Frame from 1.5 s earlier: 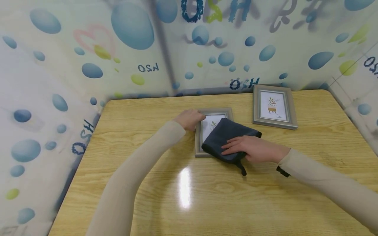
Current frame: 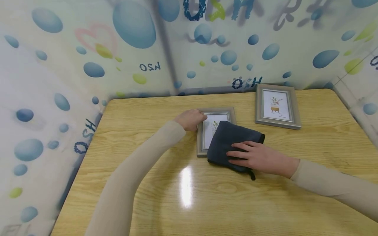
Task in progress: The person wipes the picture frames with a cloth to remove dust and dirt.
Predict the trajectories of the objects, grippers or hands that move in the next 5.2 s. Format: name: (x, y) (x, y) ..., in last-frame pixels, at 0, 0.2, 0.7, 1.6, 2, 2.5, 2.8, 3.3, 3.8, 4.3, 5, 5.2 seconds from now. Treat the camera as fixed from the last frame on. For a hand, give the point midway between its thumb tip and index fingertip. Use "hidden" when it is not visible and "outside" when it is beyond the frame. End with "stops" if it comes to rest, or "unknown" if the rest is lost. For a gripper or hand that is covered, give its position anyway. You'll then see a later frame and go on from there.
dark gray cloth: (233, 146) (229, 145) (211, 147) (239, 140) (228, 121) (212, 125) (211, 109) (213, 116) (214, 112) (209, 106) (199, 115) (202, 108)
left hand: (197, 125) (197, 125) (198, 124) (196, 124) (197, 146) (197, 152) stops
right hand: (234, 160) (229, 160) (211, 161) (245, 147) (233, 118) (203, 133) (201, 120) (206, 128) (204, 122) (197, 114) (192, 131) (195, 119)

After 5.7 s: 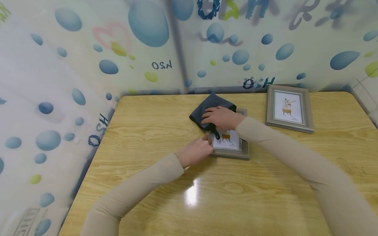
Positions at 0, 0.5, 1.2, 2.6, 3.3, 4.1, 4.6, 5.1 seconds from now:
dark gray cloth: (211, 111) (211, 110) (215, 113) (222, 111) (226, 120) (229, 126) (224, 135) (224, 125)
left hand: (205, 151) (205, 150) (206, 150) (205, 149) (207, 150) (210, 112) stops
right hand: (206, 123) (204, 121) (208, 126) (214, 123) (221, 136) (220, 139) (215, 148) (212, 137)

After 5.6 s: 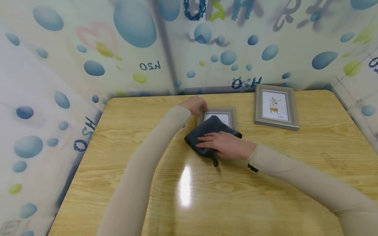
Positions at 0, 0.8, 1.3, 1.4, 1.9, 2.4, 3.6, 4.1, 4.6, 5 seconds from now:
dark gray cloth: (211, 136) (204, 131) (203, 129) (203, 125) (205, 122) (205, 144) (256, 101) (255, 101) (253, 101) (258, 97)
gray picture frame: (217, 131) (218, 131) (218, 131) (219, 131) (218, 130) (220, 130) (218, 129) (197, 119) (177, 113) (173, 113)
left hand: (201, 114) (200, 112) (199, 111) (199, 109) (200, 109) (199, 113) (202, 149) (182, 137) (163, 132) (156, 131)
right hand: (202, 149) (192, 149) (191, 148) (190, 142) (189, 138) (199, 163) (256, 95) (254, 95) (253, 95) (259, 91)

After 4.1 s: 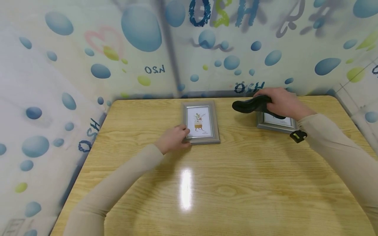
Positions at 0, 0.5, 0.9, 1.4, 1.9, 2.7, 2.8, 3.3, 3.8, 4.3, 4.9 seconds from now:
dark gray cloth: (258, 106) (256, 105) (261, 102) (267, 91) (276, 86) (295, 87) (294, 88) (277, 92) (263, 96) (238, 105) (241, 106)
gray picture frame: (200, 122) (181, 116) (176, 115) stops
gray picture frame: (278, 114) (278, 114) (278, 114) (278, 114) (278, 114) (266, 117) (261, 119) (241, 125) (229, 128) stops
left hand: (185, 140) (166, 134) (160, 133) (198, 126) (253, 128) (246, 131) (241, 132) (224, 138) (216, 144) (211, 146) (210, 143)
right hand: (257, 100) (255, 99) (262, 95) (267, 85) (277, 79) (300, 80) (300, 81) (282, 85) (266, 90) (241, 105) (230, 112)

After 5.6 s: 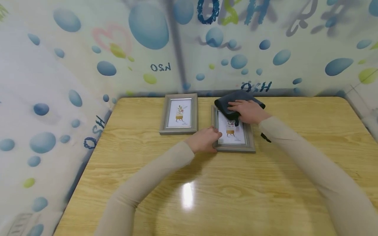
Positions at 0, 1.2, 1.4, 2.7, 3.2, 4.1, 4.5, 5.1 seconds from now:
dark gray cloth: (238, 104) (245, 104) (252, 103) (248, 101) (235, 102) (252, 105) (253, 119) (253, 105)
right hand: (231, 112) (238, 111) (248, 109) (244, 104) (226, 104) (246, 114) (248, 131) (247, 115)

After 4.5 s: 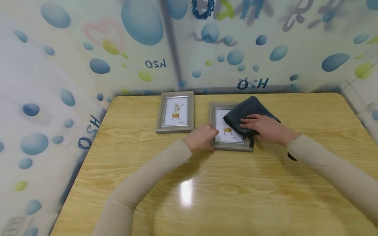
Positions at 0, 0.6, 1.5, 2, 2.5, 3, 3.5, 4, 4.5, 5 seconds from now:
dark gray cloth: (250, 116) (250, 102) (250, 124) (251, 107) (254, 120) (256, 136) (252, 116) (241, 107) (223, 107) (244, 107)
right hand: (245, 129) (244, 112) (247, 136) (241, 108) (243, 122) (245, 139) (240, 119) (228, 110) (215, 115) (231, 115)

